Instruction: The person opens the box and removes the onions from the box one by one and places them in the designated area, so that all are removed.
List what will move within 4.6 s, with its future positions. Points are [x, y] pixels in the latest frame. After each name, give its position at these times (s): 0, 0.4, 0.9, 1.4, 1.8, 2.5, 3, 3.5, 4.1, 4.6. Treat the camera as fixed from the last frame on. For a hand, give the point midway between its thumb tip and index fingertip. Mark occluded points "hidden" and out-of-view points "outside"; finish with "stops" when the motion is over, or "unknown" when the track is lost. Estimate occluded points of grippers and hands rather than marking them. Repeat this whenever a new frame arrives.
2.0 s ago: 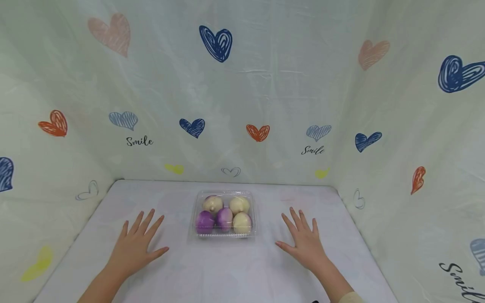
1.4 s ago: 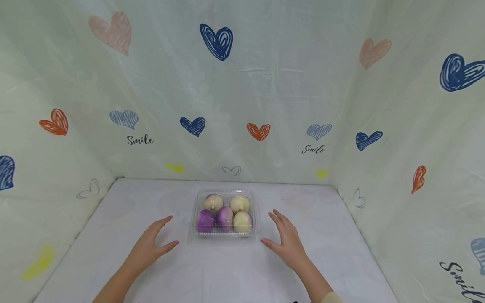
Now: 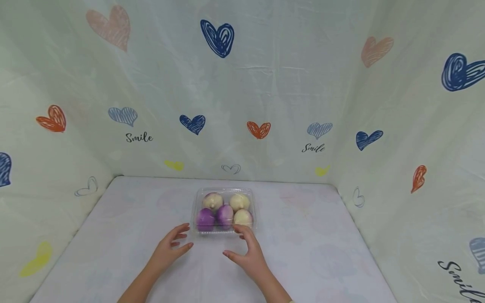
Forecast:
clear plastic clamshell box: [224, 211] [229, 212] [233, 211] stops
cream onion with purple patch: [242, 219] [247, 217] [251, 214] [254, 212] stops
light purple onion: [225, 215] [229, 215] [233, 215] stops
left hand: [187, 236] [194, 240] [203, 244] [207, 246] [205, 243] [208, 241] [209, 244] [211, 244] stops
right hand: [225, 240] [219, 244] [216, 247] [215, 249] [213, 249] [213, 248] [215, 250] [215, 251] [216, 247] [216, 245]

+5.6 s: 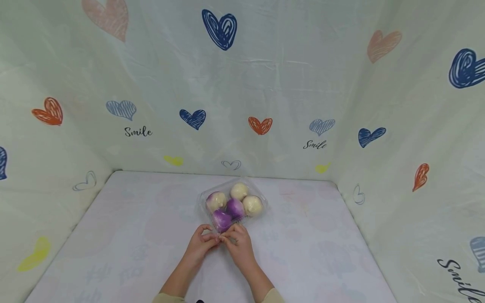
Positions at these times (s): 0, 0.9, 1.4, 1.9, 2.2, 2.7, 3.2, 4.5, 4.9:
clear plastic clamshell box: [233, 206] [232, 207] [231, 209] [223, 212] [219, 213] [211, 212] [209, 209] [204, 205] [204, 205]
cream onion with purple patch: [252, 206] [251, 207] [250, 210] [242, 217] [238, 221] [229, 222] [224, 222] [213, 220] [212, 220]
light purple onion: [235, 209] [234, 209] [232, 210] [223, 215] [219, 216] [211, 217] [208, 213] [202, 208] [202, 209]
left hand: [213, 238] [209, 237] [203, 233] [187, 235] [181, 235] [170, 228] [166, 220] [173, 228] [185, 236]
right hand: [216, 240] [213, 239] [213, 237] [228, 237] [234, 238] [238, 239] [229, 242] [212, 242] [212, 242]

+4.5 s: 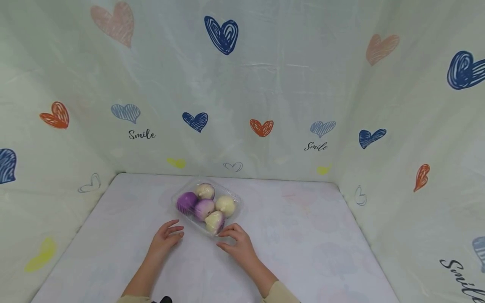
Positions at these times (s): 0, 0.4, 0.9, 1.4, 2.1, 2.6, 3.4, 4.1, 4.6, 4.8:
left hand: [176, 230] [188, 237] [199, 244] [206, 245] [205, 239] [204, 236] [204, 238] [205, 239] [194, 237] [185, 236]

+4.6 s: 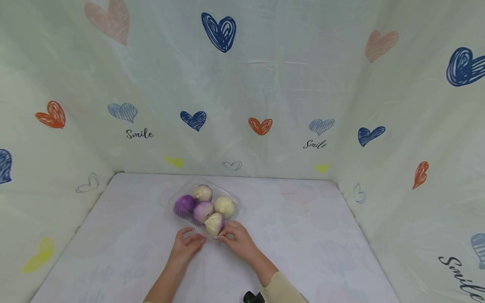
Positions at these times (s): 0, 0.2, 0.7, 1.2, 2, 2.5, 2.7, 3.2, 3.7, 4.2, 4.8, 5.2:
clear plastic clamshell box: [205, 209] [204, 210] [201, 216] [198, 221] [195, 228] stops
cream onion with purple patch: [215, 224] [216, 225] [215, 231] [212, 238] [212, 244] [212, 245] [213, 246] stops
light purple onion: [203, 212] [203, 213] [199, 221] [197, 227] [194, 235] [193, 237] [194, 238] stops
left hand: [193, 237] [184, 235] [160, 230] [163, 231] [160, 240] [160, 244] [160, 245] [161, 247] stops
right hand: [215, 242] [216, 242] [218, 245] [220, 244] [227, 221] [231, 198] [233, 189] [236, 178] [235, 174] [233, 175] [228, 182] [226, 185]

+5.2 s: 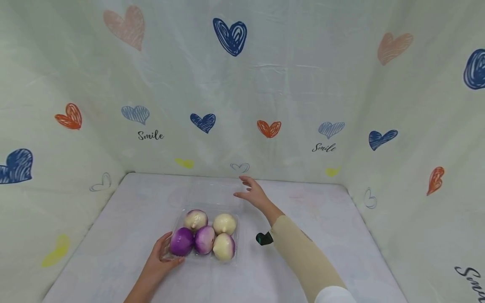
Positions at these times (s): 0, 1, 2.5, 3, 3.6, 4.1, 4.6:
cream onion with purple patch: [224, 247] [226, 243] [228, 240] [229, 238] [235, 223] [251, 207] [257, 205]
right hand: [234, 186] [219, 218] [224, 242] [224, 241] [233, 223] [252, 207] [259, 206]

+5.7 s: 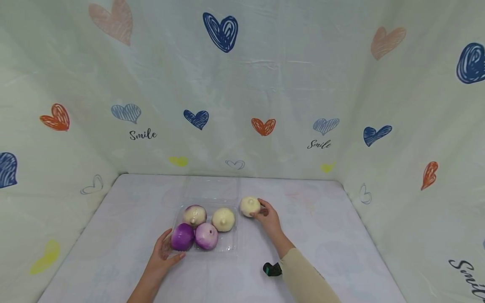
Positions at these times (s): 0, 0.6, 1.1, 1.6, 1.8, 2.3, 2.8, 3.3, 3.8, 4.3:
right hand: [252, 208] [251, 207] [252, 205] [246, 201] [239, 203] [221, 214] [204, 231] [199, 235] [197, 239] [197, 240]

